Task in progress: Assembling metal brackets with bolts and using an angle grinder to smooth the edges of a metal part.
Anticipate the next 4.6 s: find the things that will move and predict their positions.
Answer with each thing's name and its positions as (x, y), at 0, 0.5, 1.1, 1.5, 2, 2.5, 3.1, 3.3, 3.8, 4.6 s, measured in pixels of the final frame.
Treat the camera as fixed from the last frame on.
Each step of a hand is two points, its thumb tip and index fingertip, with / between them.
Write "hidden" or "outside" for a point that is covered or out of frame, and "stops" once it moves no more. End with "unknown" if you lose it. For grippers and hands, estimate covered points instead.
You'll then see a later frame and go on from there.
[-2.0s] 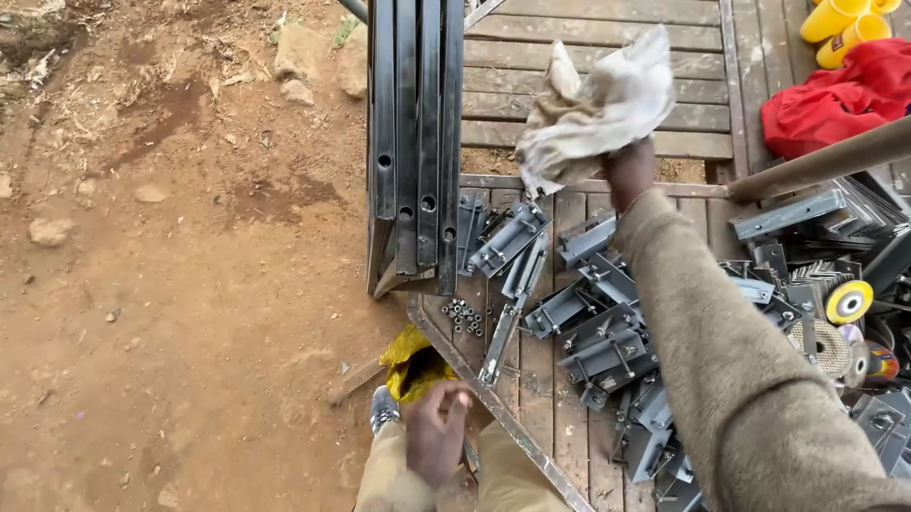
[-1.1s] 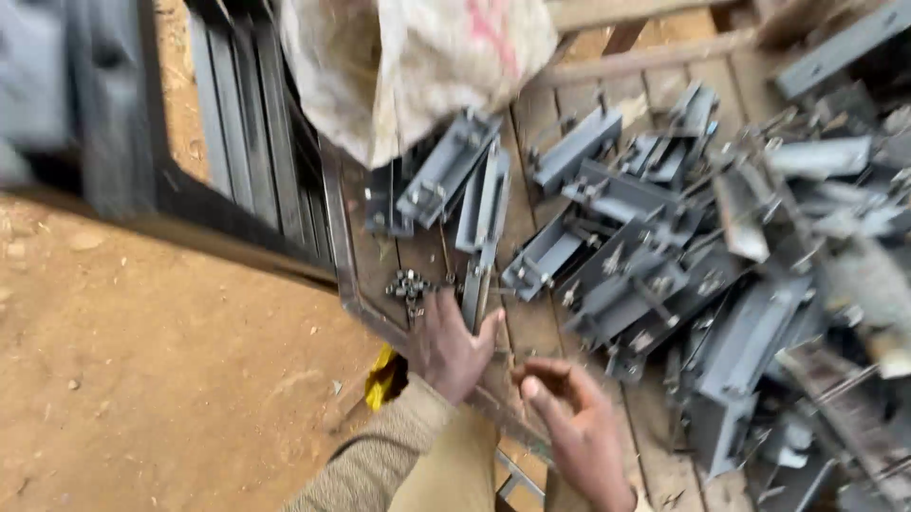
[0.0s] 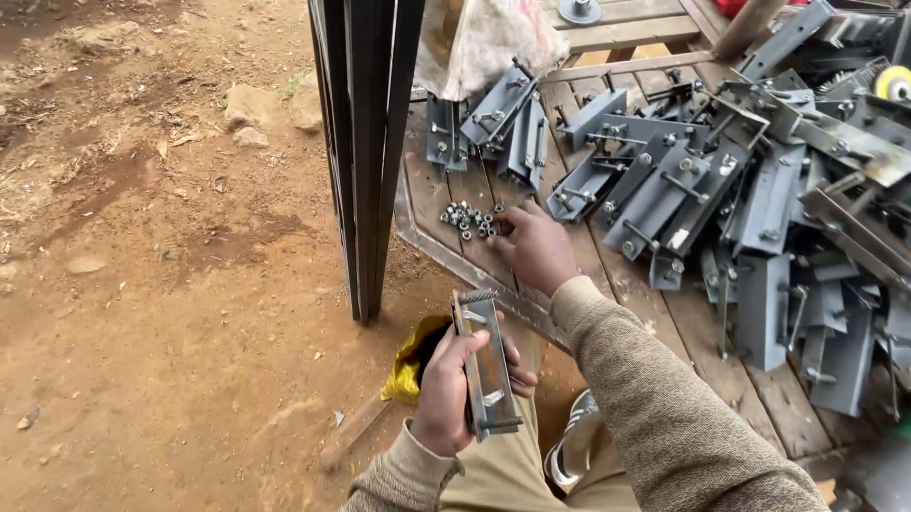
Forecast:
rust-streaked steel bracket with bolts: (485, 364) (471, 351) (569, 339) (547, 344) (577, 342) (588, 348) (551, 336) (509, 334) (452, 321) (543, 328)
small steel hex nut: hidden (542, 314) (621, 349) (597, 356) (619, 358) (632, 376) (593, 355) (552, 346) (494, 311) (591, 333)
small steel hex nut: (500, 208) (500, 208) (500, 208) (500, 208) (500, 208) (500, 208) (500, 208) (500, 208) (524, 262) (578, 380)
left hand: (483, 336)/(494, 333) (492, 321)/(487, 311) (596, 345)/(553, 313) (575, 352)/(537, 316) (601, 355)/(568, 314) (614, 369)/(584, 327) (581, 352)/(555, 320) (540, 342)/(515, 322) (484, 316)/(470, 318) (577, 336)/(545, 297)
right hand: (486, 242)/(495, 228) (538, 327)/(540, 304) (612, 363)/(622, 340) (589, 370)/(597, 351) (625, 351)/(602, 389) (636, 402)/(631, 382) (602, 317)/(593, 295) (529, 239)/(527, 221) (516, 246)/(515, 237) (579, 387)/(577, 374)

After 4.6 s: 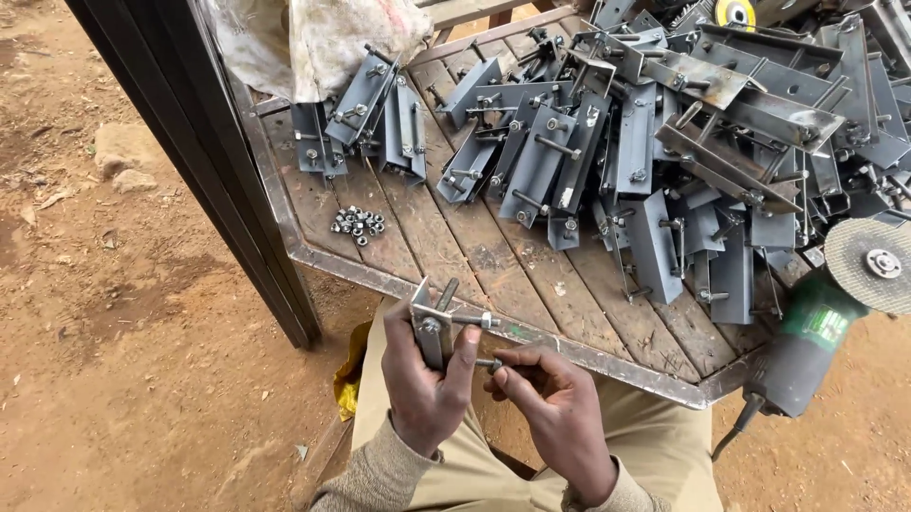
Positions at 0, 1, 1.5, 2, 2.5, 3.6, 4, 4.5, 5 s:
rust-streaked steel bracket with bolts: (433, 330) (487, 300) (473, 293) (473, 305) (472, 306) (497, 333) (465, 332) (410, 367) (403, 354)
small steel hex nut: (487, 320) (536, 296) (528, 292) (525, 302) (521, 300) (551, 337) (520, 333) (413, 330) (401, 333)
small steel hex nut: (495, 366) (533, 355) hidden hidden hidden (538, 389) (509, 393) (445, 406) (413, 408)
left hand: (473, 327)/(436, 295) (522, 301)/(491, 284) (516, 300)/(483, 284) (513, 312)/(471, 290) (511, 304)/(480, 288) (532, 328)/(504, 299) (503, 331)/(479, 314) (391, 331)/(408, 324) (376, 316)/(417, 301)
right hand: (497, 373)/(495, 358) (533, 354)/(526, 344) (534, 350)/(525, 377) (524, 351)/(521, 371) (516, 371)/(517, 355) (543, 390)/(532, 366) (531, 375)/(519, 360) (391, 235)/(384, 213) (441, 295)/(444, 286)

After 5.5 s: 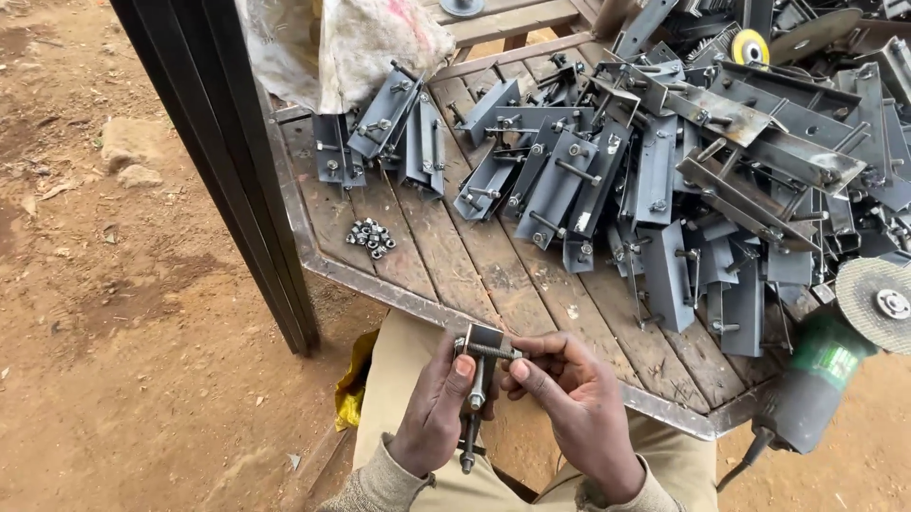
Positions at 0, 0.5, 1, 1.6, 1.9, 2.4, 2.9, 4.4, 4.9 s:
rust-streaked steel bracket with bolts: (480, 377) (496, 387) (502, 392) (517, 390) (517, 395) (495, 375) (480, 371) (384, 398) (397, 351)
small steel hex nut: (475, 401) (503, 423) (506, 429) (520, 428) (525, 431) (505, 408) (488, 401) (375, 357) (383, 322)
small steel hex nut: (467, 459) (480, 467) (485, 479) (496, 478) (497, 483) (481, 462) (464, 454) (409, 434) (419, 408)
small steel hex nut: (517, 356) (533, 381) (539, 386) (551, 384) (551, 388) (532, 371) (512, 353) (382, 328) (398, 281)
left hand: (471, 360)/(498, 344) (506, 376)/(516, 360) (512, 375)/(522, 367) (527, 382)/(538, 370) (533, 388)/(541, 374) (510, 371)/(517, 363) (491, 360)/(500, 351) (365, 370)/(375, 357) (395, 332)/(382, 280)
right hand: (514, 369)/(511, 348) (538, 361)/(531, 408) (554, 395)/(543, 374) (561, 364)/(548, 426) (560, 358)/(560, 427) (523, 363)/(523, 381) (517, 337)/(513, 383) (391, 249)/(400, 241) (466, 418)/(464, 402)

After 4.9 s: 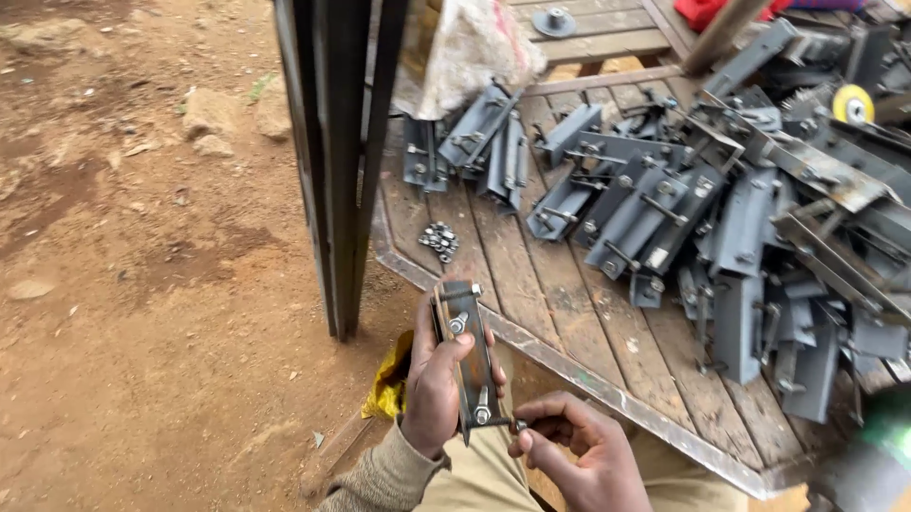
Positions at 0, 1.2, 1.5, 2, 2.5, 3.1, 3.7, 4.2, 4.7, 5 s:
rust-streaked steel bracket with bolts: (467, 356) (601, 374) (596, 378) (587, 379) (582, 377) (588, 390) (592, 408) (579, 452) (560, 472) (568, 473)
small steel hex nut: (457, 326) (608, 351) (606, 356) (592, 354) (585, 349) (599, 365) (605, 381) (592, 416) (570, 422) (581, 426)
small steel hex nut: (483, 414) (605, 444) (605, 449) (593, 446) (584, 440) (595, 457) (598, 476) outside outside outside
small steel hex nut: (477, 289) (636, 319) (632, 323) (617, 323) (611, 321) (621, 337) (627, 351) (618, 387) (599, 403) (609, 409)
small steel hex nut: (520, 425) (609, 448) (604, 449) (596, 451) (590, 450) hidden hidden hidden hidden hidden
left hand: (469, 338)/(459, 285) (608, 360)/(604, 283) (606, 366)/(602, 286) (596, 367)/(592, 292) (590, 365)/(588, 295) (595, 381)/(599, 309) (601, 398)/(604, 325) (591, 437)/(592, 359) (569, 454)/(579, 383) (582, 455)/(587, 400)
right hand: (521, 431)/(519, 415) (610, 429)/(609, 471) (593, 447)/(599, 462) (601, 461)/(596, 463) (582, 464)/(608, 479) (594, 447)/(595, 471) (590, 461)/outside (574, 504)/(581, 509) outside outside

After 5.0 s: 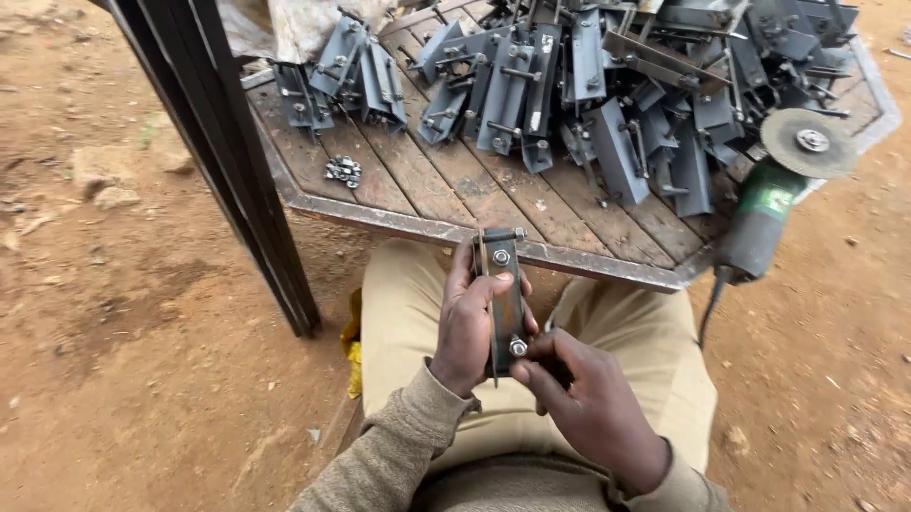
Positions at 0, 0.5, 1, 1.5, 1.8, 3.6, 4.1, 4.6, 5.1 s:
rust-streaked steel bracket with bolts: (503, 302) (509, 311) (501, 316) (493, 320) (501, 225) outside outside stops
small steel hex nut: (501, 257) (510, 269) (494, 274) (483, 266) (494, 156) hidden hidden hidden hidden
small steel hex nut: (518, 347) (528, 355) (521, 357) (510, 338) (517, 223) hidden hidden hidden hidden
small steel hex nut: (518, 233) (522, 243) (508, 246) (498, 246) (509, 143) hidden hidden hidden hidden
left hand: (507, 278)/(501, 237) (511, 291)/(501, 234) (505, 292)/(493, 242) (485, 276)/(495, 282) (498, 164)/(511, 180) outside outside outside (580, 218)/(570, 217)
right hand: (517, 367)/(523, 366) (533, 366)/(545, 384) (527, 373)/(530, 386) (513, 354)/(541, 371) (551, 264)/(560, 284) unknown

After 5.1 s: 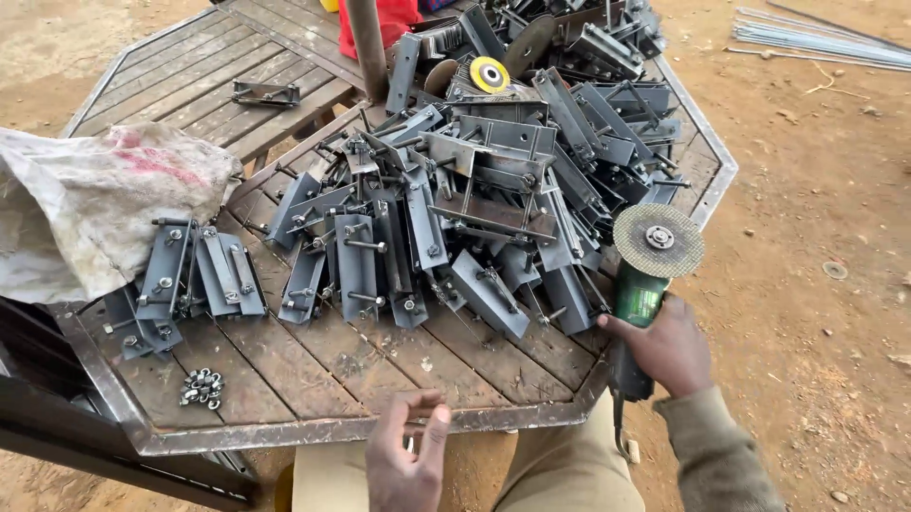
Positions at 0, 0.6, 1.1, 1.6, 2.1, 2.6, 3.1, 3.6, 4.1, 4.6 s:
green angle grinder: (642, 299) (734, 426) (697, 455) (753, 448) (838, 461) (718, 463) (510, 435) (498, 353) (481, 359) (476, 386)
grey steel bracket with bolts: (490, 294) (490, 294) (493, 292) (512, 324) (419, 364) (418, 344) (414, 360) (394, 372) stops
left hand: (446, 411)/(442, 399) (470, 381)/(458, 362) (502, 302)/(479, 318) (519, 337)/(500, 320) (429, 346)/(423, 348) (431, 377)/(414, 328) (426, 379)/(406, 337) outside/(446, 440) outside/(468, 438) outside/(466, 455)
right hand: (602, 318)/(648, 310) (730, 459)/(691, 411) (729, 486)/(681, 440) (792, 464)/(753, 431) (779, 493)/(746, 454) outside/(656, 477) (473, 483)/(480, 448) (465, 375)/(460, 351) (448, 392)/(444, 389) (432, 437)/(435, 435)

